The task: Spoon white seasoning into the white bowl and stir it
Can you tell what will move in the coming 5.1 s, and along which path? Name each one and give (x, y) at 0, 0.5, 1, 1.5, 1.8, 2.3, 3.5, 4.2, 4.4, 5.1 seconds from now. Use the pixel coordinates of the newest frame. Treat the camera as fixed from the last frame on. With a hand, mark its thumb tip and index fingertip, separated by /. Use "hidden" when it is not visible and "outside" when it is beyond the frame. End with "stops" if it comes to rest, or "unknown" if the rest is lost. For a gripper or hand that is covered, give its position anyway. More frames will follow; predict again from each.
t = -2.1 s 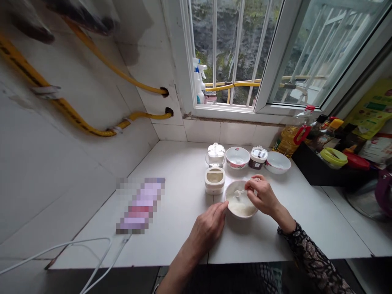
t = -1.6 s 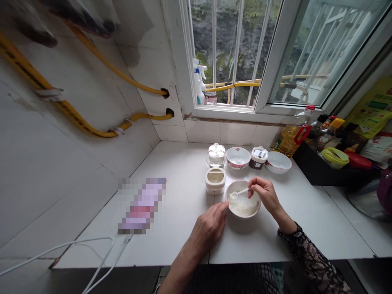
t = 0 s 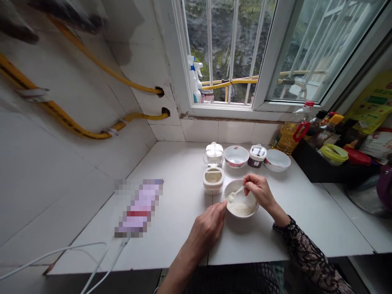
small white plastic spoon: (236, 193) (242, 187) (231, 168) (240, 183) (236, 193) (238, 189) (242, 181) (236, 194) (237, 192) (242, 181)
right hand: (247, 184)/(244, 187) (254, 179)/(252, 181) (242, 168)/(241, 168) (251, 177)/(247, 182) (245, 186)/(242, 191) (249, 182)/(246, 183) (250, 175)/(247, 178) (244, 187)/(241, 192) (245, 185)/(243, 187) (252, 175)/(250, 176)

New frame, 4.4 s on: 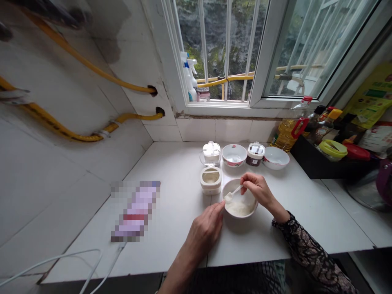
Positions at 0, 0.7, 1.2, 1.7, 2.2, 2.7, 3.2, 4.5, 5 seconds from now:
small white plastic spoon: (235, 192) (240, 180) (217, 179) (242, 182) (243, 193) (234, 194) (236, 193) (223, 175) (234, 194)
right hand: (244, 184)/(241, 187) (251, 174)/(249, 174) (231, 177)/(225, 182) (254, 176)/(251, 179) (251, 185)/(249, 192) (242, 187)/(240, 193) (245, 185)/(242, 191) (239, 174)/(235, 177) (244, 185)/(241, 190)

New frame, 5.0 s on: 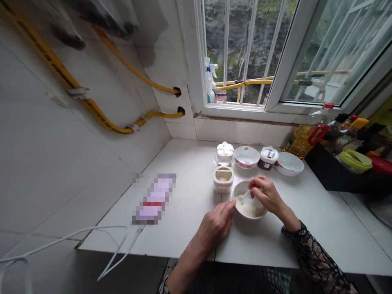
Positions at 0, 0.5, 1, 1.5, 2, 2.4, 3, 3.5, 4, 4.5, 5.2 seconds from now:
small white plastic spoon: (245, 195) (251, 189) (249, 178) (231, 176) (245, 193) (247, 191) (240, 171) (239, 175) (244, 194) (249, 189) (243, 169)
right hand: (255, 188)/(252, 192) (262, 181)/(259, 182) (261, 175)/(259, 175) (245, 181)/(239, 183) (252, 186)/(250, 190) (256, 182)/(254, 183) (252, 172)/(251, 172) (253, 178)/(249, 182) (252, 188)/(250, 191) (259, 180)/(256, 181) (254, 168)/(252, 169)

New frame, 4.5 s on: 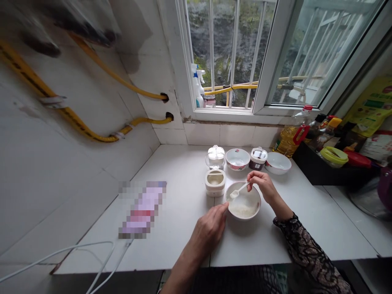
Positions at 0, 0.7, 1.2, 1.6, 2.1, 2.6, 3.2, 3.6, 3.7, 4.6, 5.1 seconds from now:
small white plastic spoon: (241, 189) (234, 171) (225, 176) (242, 186) (243, 193) (241, 193) (243, 186) (227, 175) (220, 183) (237, 196) (242, 191)
right hand: (250, 181)/(247, 181) (244, 169)/(243, 170) (239, 179)/(233, 179) (250, 182)/(248, 184) (249, 187)/(246, 190) (250, 186)/(248, 188) (254, 180)/(252, 180) (238, 174)/(234, 176) (233, 182)/(225, 186) (247, 189)/(243, 193) (254, 184)/(251, 185)

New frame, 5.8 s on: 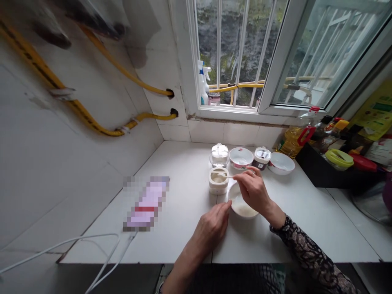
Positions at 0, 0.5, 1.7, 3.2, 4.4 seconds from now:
small white plastic spoon: (227, 177) (245, 191) (246, 189) (242, 194) (240, 191)
right hand: (239, 179)/(232, 181) (254, 186)/(250, 188) (259, 182)/(257, 183) (253, 185)/(250, 190) (251, 188)/(247, 191)

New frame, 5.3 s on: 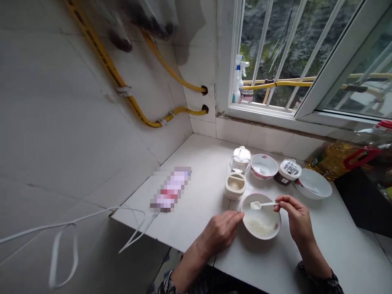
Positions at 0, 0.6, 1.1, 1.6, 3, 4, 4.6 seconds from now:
small white plastic spoon: (264, 205) (245, 186) (254, 210) (258, 208) (261, 203) (262, 206) (244, 187)
right hand: (278, 199)/(276, 200) (263, 197)/(253, 193) (267, 207)/(262, 210) (273, 203)/(270, 206) (276, 205)/(271, 205) (277, 203)/(275, 204) (260, 196)/(249, 193)

